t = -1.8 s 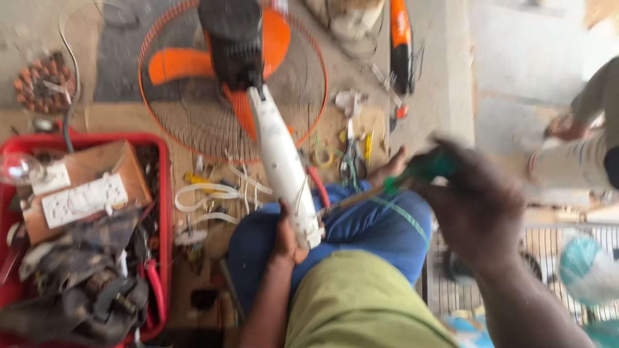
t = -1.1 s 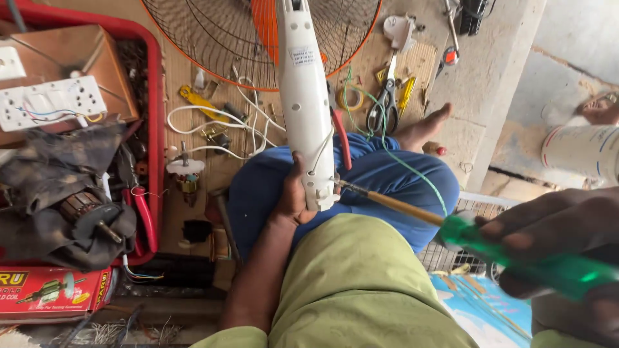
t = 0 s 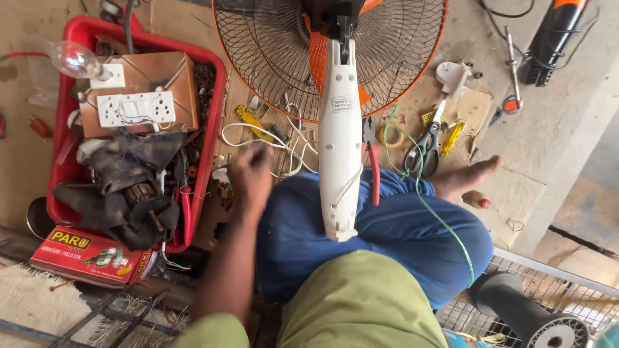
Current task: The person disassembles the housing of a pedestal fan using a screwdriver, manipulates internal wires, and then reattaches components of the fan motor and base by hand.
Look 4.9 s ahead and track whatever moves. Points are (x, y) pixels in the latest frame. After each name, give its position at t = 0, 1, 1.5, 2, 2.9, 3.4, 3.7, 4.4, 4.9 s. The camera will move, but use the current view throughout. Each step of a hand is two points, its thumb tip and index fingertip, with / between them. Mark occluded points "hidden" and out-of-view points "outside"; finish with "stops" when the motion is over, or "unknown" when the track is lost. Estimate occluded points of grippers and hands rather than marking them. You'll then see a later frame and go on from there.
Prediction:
green-handled screwdriver: hidden (477, 227) (472, 235) (479, 245) (515, 267) (490, 279) (477, 285) (454, 316) (444, 304)
orange pedestal fan with white housing: (342, 102) (342, 102) (345, 104) (349, 100) (331, 100) (327, 104) stops
left hand: (270, 150)/(269, 149) (291, 165)/(291, 170) (337, 220)/(338, 217) (323, 214)/(321, 208) (363, 257)/(363, 210) (302, 191)/(353, 194) stops
right hand: (560, 260)/(588, 239) (482, 210)/(489, 191) (479, 216)/(483, 198) (485, 238)/(488, 208) (530, 292)/(586, 244) (522, 306)/(579, 264) (511, 310)/(565, 273) (495, 326)/(550, 300) (475, 333)/(525, 315)

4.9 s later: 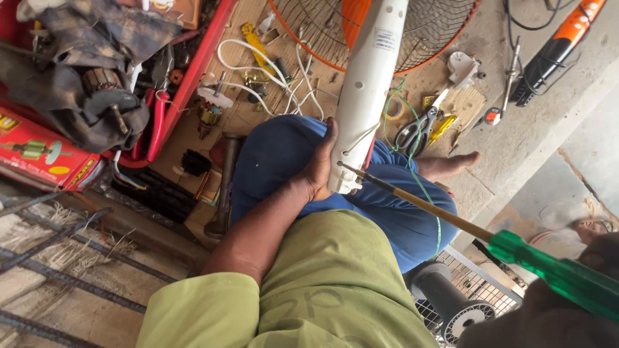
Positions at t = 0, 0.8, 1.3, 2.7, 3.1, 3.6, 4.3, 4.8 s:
green-handled screwdriver: (498, 242) (511, 237) (529, 240) (495, 256) (497, 235) (494, 231) (548, 238) (540, 235)
orange pedestal fan with white housing: (379, 41) (390, 35) (384, 33) (389, 34) (384, 38) (391, 36) (390, 26) (395, 25)
left hand: (329, 117)/(373, 141) (336, 114)/(378, 144) (334, 113)/(377, 139) (337, 111)/(380, 139) (336, 112)/(379, 140) (345, 110)/(383, 136) (360, 119)/(377, 142) (364, 118)/(384, 139)
right hand: (531, 270)/(603, 254) (598, 276)/outside (566, 284)/outside (530, 282)/(587, 273) (559, 275)/outside (555, 265)/(613, 248) (600, 265)/outside (582, 272)/outside

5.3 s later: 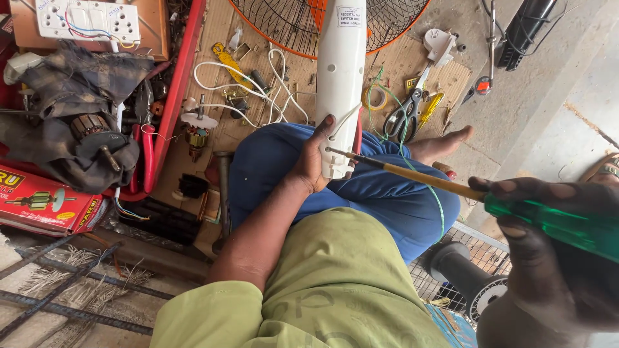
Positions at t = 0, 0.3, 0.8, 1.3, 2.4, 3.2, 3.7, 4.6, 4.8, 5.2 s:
green-handled screwdriver: (488, 199) (473, 210) (476, 227) (512, 217) (506, 216) (511, 216) (498, 216) (482, 216) (476, 228) (475, 234)
orange pedestal fan with white housing: (346, 21) (346, 24) (354, 21) (348, 6) (347, 23) (359, 24) (350, 69) (355, 57) stops
left hand: (327, 118)/(354, 131) (330, 118)/(354, 129) (332, 115)/(355, 117) (327, 114)/(350, 112) (331, 116)/(350, 119) (338, 120)/(359, 126) (335, 109)/(360, 125) (339, 110)/(361, 124) stops
right hand: (515, 215)/(548, 195) (481, 216)/(511, 198) (489, 245)/(569, 254) (511, 234)/(607, 245) (506, 240)/(566, 224) (499, 244)/(613, 232) unknown

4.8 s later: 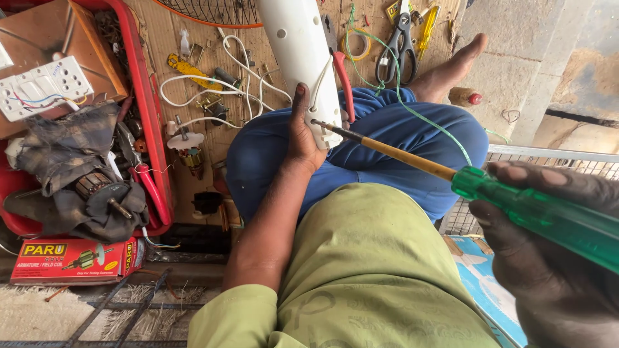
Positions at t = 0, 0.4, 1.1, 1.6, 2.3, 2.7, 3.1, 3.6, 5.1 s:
green-handled screwdriver: (469, 182) (449, 203) (473, 165) (462, 183) (443, 200) (433, 196) (429, 192) (428, 195) (459, 178)
orange pedestal fan with white housing: (292, 19) (291, 18) (291, 21) (292, 1) outside outside outside outside outside
left hand: (296, 88)/(333, 88) (298, 86)/(334, 87) (299, 88)/(329, 76) (302, 87)/(332, 76) (298, 94)/(325, 85) (294, 93)/(322, 79) (295, 93)/(321, 83) (295, 91)/(322, 84) (297, 100)/(322, 97)
right hand: (496, 216)/(531, 185) (494, 260)/(529, 224) (535, 225)/(566, 185) (485, 216)/(595, 211) (490, 229)/(617, 246) (477, 237)/(542, 204) (474, 229)/(574, 212) (479, 228)/(566, 212) (486, 197)/(585, 165)

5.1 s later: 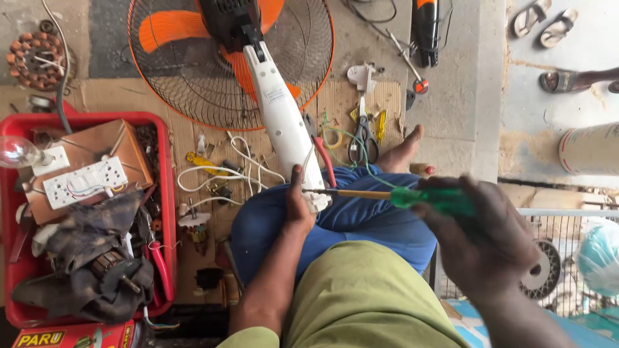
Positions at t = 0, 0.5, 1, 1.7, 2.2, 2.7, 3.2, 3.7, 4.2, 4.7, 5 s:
green-handled screwdriver: (399, 197) (403, 198) (409, 198) (426, 202) (408, 211) (392, 217) (403, 214) (405, 223) (405, 216) (398, 228) (398, 197)
right hand: (419, 210)/(451, 179) (419, 206)/(455, 175) (421, 198)/(454, 171) (471, 227)/(503, 186) (429, 233)/(480, 207) (414, 244)/(453, 219) (426, 241)/(467, 209) (430, 251)/(464, 229) (428, 244)/(463, 218) (435, 260)/(453, 236) (417, 207)/(454, 175)

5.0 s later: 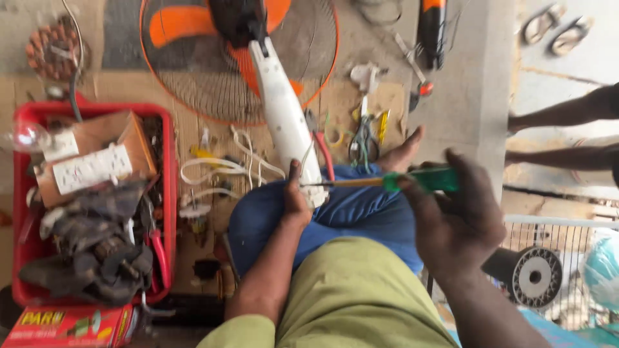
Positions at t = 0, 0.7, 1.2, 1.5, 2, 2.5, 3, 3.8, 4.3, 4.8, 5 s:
green-handled screwdriver: (387, 182) (374, 191) (378, 184) (392, 201) (380, 187) (384, 191) (400, 177) (403, 184) (386, 197) (397, 186) (398, 179)
orange pedestal fan with white housing: (275, 87) (272, 94) (272, 92) (286, 80) (280, 79) stops
right hand: (407, 193)/(442, 160) (401, 211)/(420, 173) (398, 198)/(426, 162) (420, 226)/(450, 192) (415, 213)/(436, 178) (430, 231)/(442, 205) (429, 192)/(471, 171) (443, 212)/(479, 184) (425, 221)/(440, 192) (449, 204)/(445, 176) (438, 188)/(470, 170)

